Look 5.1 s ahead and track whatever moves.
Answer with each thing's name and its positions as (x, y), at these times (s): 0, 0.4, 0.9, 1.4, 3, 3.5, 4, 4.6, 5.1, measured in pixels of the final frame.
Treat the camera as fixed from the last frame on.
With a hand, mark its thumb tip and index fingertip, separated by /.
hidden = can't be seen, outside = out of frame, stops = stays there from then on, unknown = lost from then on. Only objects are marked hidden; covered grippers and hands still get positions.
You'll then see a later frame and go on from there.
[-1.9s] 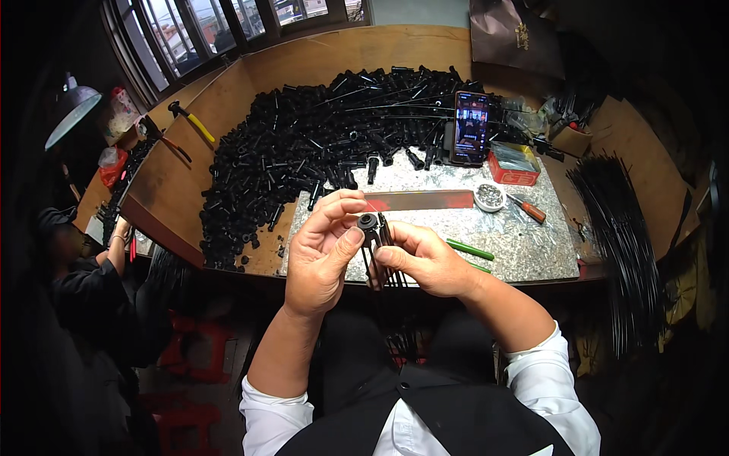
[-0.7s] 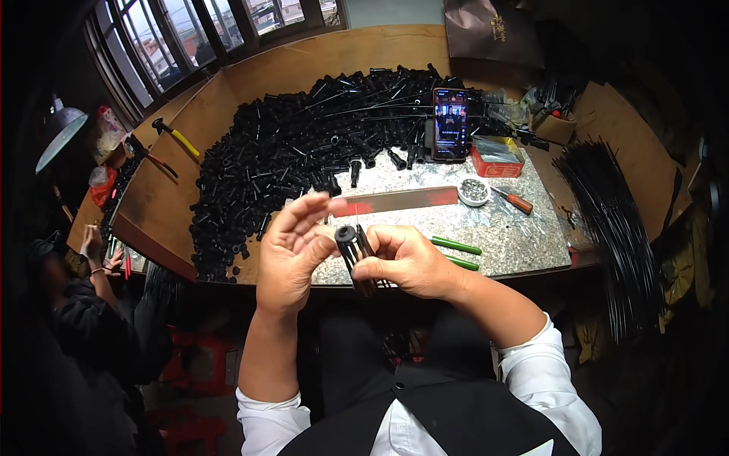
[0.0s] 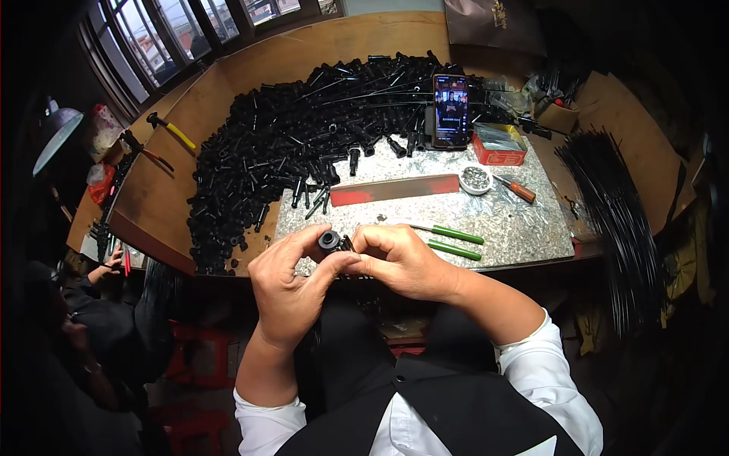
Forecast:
umbrella rib assembly with black round hub: (331, 243) (333, 254) (340, 261) (348, 264) (347, 286) (347, 286) (342, 310) (334, 307) (332, 306)
green-handled pincers: (433, 236) (433, 236) (433, 236) (433, 236) (414, 253) (407, 265) (408, 311) (401, 317) (400, 314)
left hand: (339, 252)/(328, 227) (344, 263)/(339, 242) (357, 260)/(343, 249) (357, 255)/(348, 253) (393, 305)/(351, 266) (392, 289)/(365, 265) (379, 338)/(369, 298) (363, 336)/(367, 297) (358, 336)/(367, 298)
right hand: (348, 264)/(360, 265) (347, 273)/(365, 266) (362, 286)/(378, 275) (406, 275)/(418, 268) (454, 239)/(452, 225) (453, 249)/(448, 238) (444, 321)/(448, 306) (435, 326)/(439, 325) (440, 317)/(444, 319)

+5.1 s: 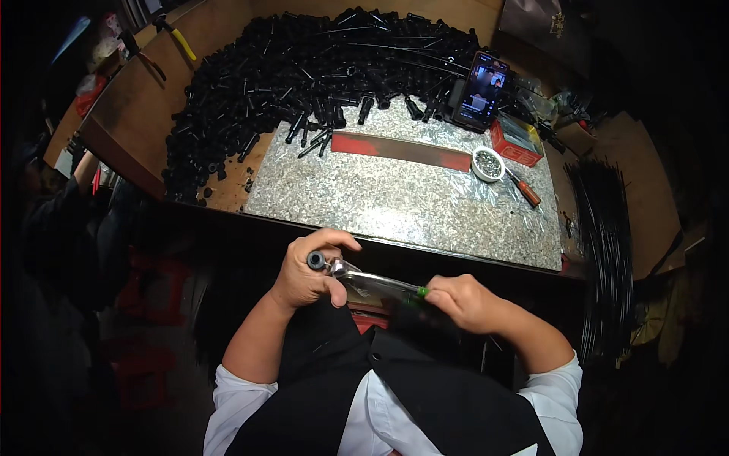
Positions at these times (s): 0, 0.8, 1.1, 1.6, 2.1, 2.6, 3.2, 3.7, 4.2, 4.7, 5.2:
umbrella rib assembly with black round hub: (316, 261) (339, 267) (339, 264) (339, 265) (330, 268) (333, 269) (335, 268) (346, 261) stops
green-handled pincers: (387, 285) (400, 280) (401, 279) (404, 275) (477, 165) (464, 150) (475, 146) (406, 246) (420, 251) (408, 253) (399, 246)
left hand: (343, 304)/(354, 259) (369, 315)/(370, 254) (378, 308)/(368, 249) (387, 296)/(366, 244) (379, 292)/(355, 240) (379, 296)/(354, 237) (384, 288)/(354, 233) (398, 277)/(361, 224) (398, 285)/(365, 227) stops
right hand: (427, 298)/(430, 301) (443, 302)/(414, 261) (440, 301)/(413, 272) (428, 293)/(422, 277) (494, 189)/(495, 182) (489, 168)/(489, 165) (487, 166)/(492, 160) (380, 261)/(380, 258) (372, 272)/(371, 266) (372, 266)/(368, 260) (368, 265)/(367, 261)

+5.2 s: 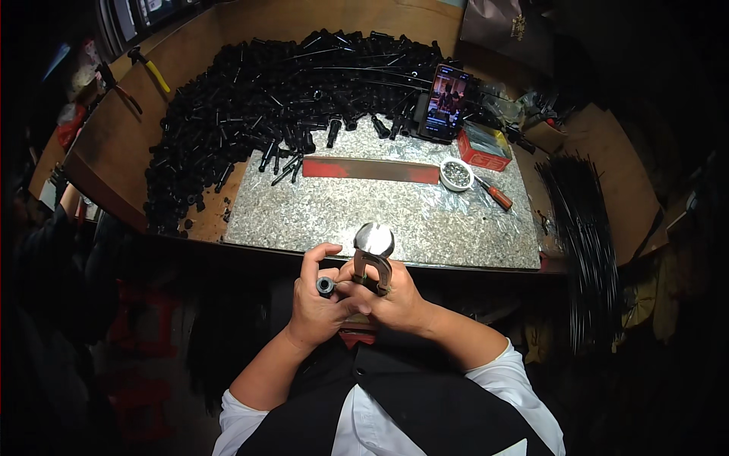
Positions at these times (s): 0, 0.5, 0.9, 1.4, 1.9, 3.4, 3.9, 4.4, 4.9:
umbrella rib assembly with black round hub: (326, 286) (318, 305) (317, 304) (312, 295) (313, 293) (293, 282) (298, 283) (302, 282) (296, 285)
green-handled pincers: (371, 264) (388, 240) (369, 248) (349, 288) (356, 280) (363, 288) (370, 282) (371, 286) (372, 291)
left hand: (374, 306)/(336, 249) (364, 323)/(340, 262) (362, 322)/(339, 266) (346, 314)/(323, 256) (351, 293)/(318, 250) (342, 296)/(307, 249) (346, 295)/(321, 258) (351, 295)/(319, 258) (346, 310)/(319, 257)
right hand: (345, 285)/(343, 281) (353, 268)/(354, 268) (353, 271)/(356, 265) (331, 297)/(329, 288) (330, 292)/(332, 287) (395, 303)/(366, 265) (405, 283)/(375, 255) (410, 290)/(374, 261) (411, 296)/(374, 272)

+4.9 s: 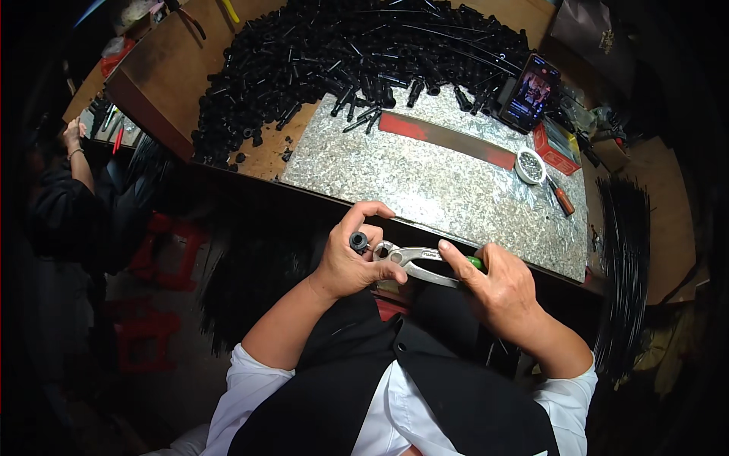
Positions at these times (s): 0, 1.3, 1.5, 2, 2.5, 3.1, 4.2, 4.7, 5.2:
umbrella rib assembly with black round hub: (359, 242) (104, 213) (230, 248) hidden hidden hidden hidden hidden hidden
green-handled pincers: (431, 263) (497, 205) stops
bunch of black umbrella ribs: hidden hidden hidden hidden (631, 260) (645, 235) (648, 146) (482, 113) (346, 103)
left hand: (410, 280)/(387, 216) (113, 188)/(129, 168) (236, 205)/(246, 211) (301, 222)/(284, 211) (315, 228)/(301, 214) (323, 233)/(311, 216) (435, 236)/(438, 199) (507, 240)/(452, 104) (364, 80)/(353, 68)
right hand: (471, 278)/(447, 244) (566, 219)/(575, 208) (616, 253)/(619, 251) (628, 262)/(628, 263) (626, 263)/(627, 262) (644, 238)/(647, 243) (648, 161)/(649, 161) (525, 161)/(516, 108) (470, 274)/(458, 213)

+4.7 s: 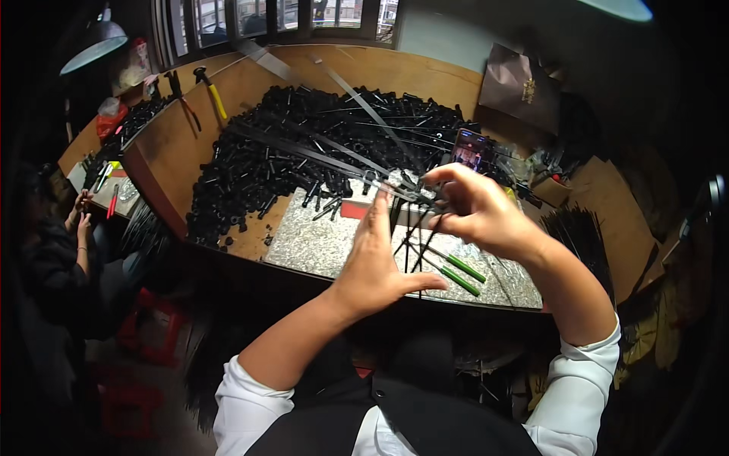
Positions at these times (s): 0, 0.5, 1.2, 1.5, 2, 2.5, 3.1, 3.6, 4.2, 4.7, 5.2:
bunch of black umbrella ribs: (404, 194) (314, 198) (326, 220) (328, 226) (364, 223) (393, 233) (383, 208) (372, 214) (376, 264) (384, 266) (385, 264)
single black umbrella rib: hidden hidden hidden (583, 274) (606, 232) (421, 227) (398, 201) (390, 212) hidden hidden hidden
left hand: (439, 279)/(385, 191) (325, 180)/(317, 172) (331, 191)/(331, 185) (337, 201)/(338, 192) (380, 205)/(378, 193) (416, 241)/(420, 223) (401, 204)/(406, 201) (394, 229)/(407, 210) (385, 314)/(399, 268) (391, 311)/(407, 274) unknown
right hand: (440, 220)/(429, 184) (416, 309)/(400, 267) (526, 268)/(528, 267) (574, 280)/(578, 280) (603, 238)/(606, 243) (428, 249)/(427, 235) (429, 304)/(415, 314) (386, 313)/(379, 322) (381, 316)/(384, 308) (408, 325)/(406, 319) (405, 222)/(407, 223)

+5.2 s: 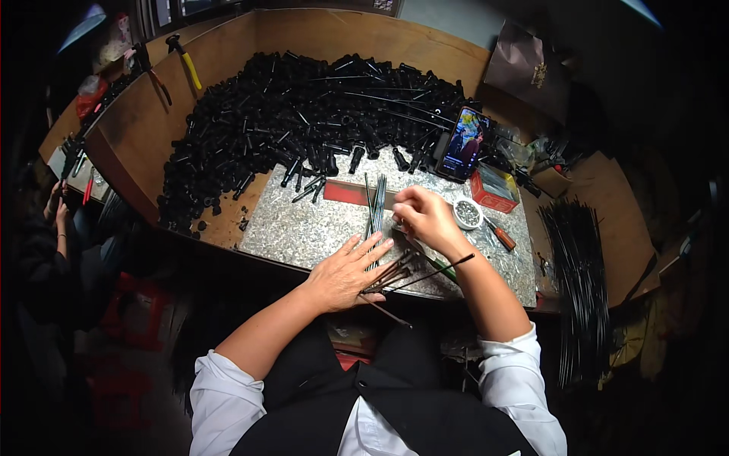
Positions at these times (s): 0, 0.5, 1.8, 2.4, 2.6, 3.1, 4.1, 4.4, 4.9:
right hand: (396, 208)/(397, 209) (378, 220)/(385, 223) (394, 210)/(405, 193) (425, 233)/(425, 223) (397, 224)/(410, 215) (377, 210)/(394, 201) (415, 278)/(419, 261) (467, 219)/(474, 209) (500, 190)/(500, 184)

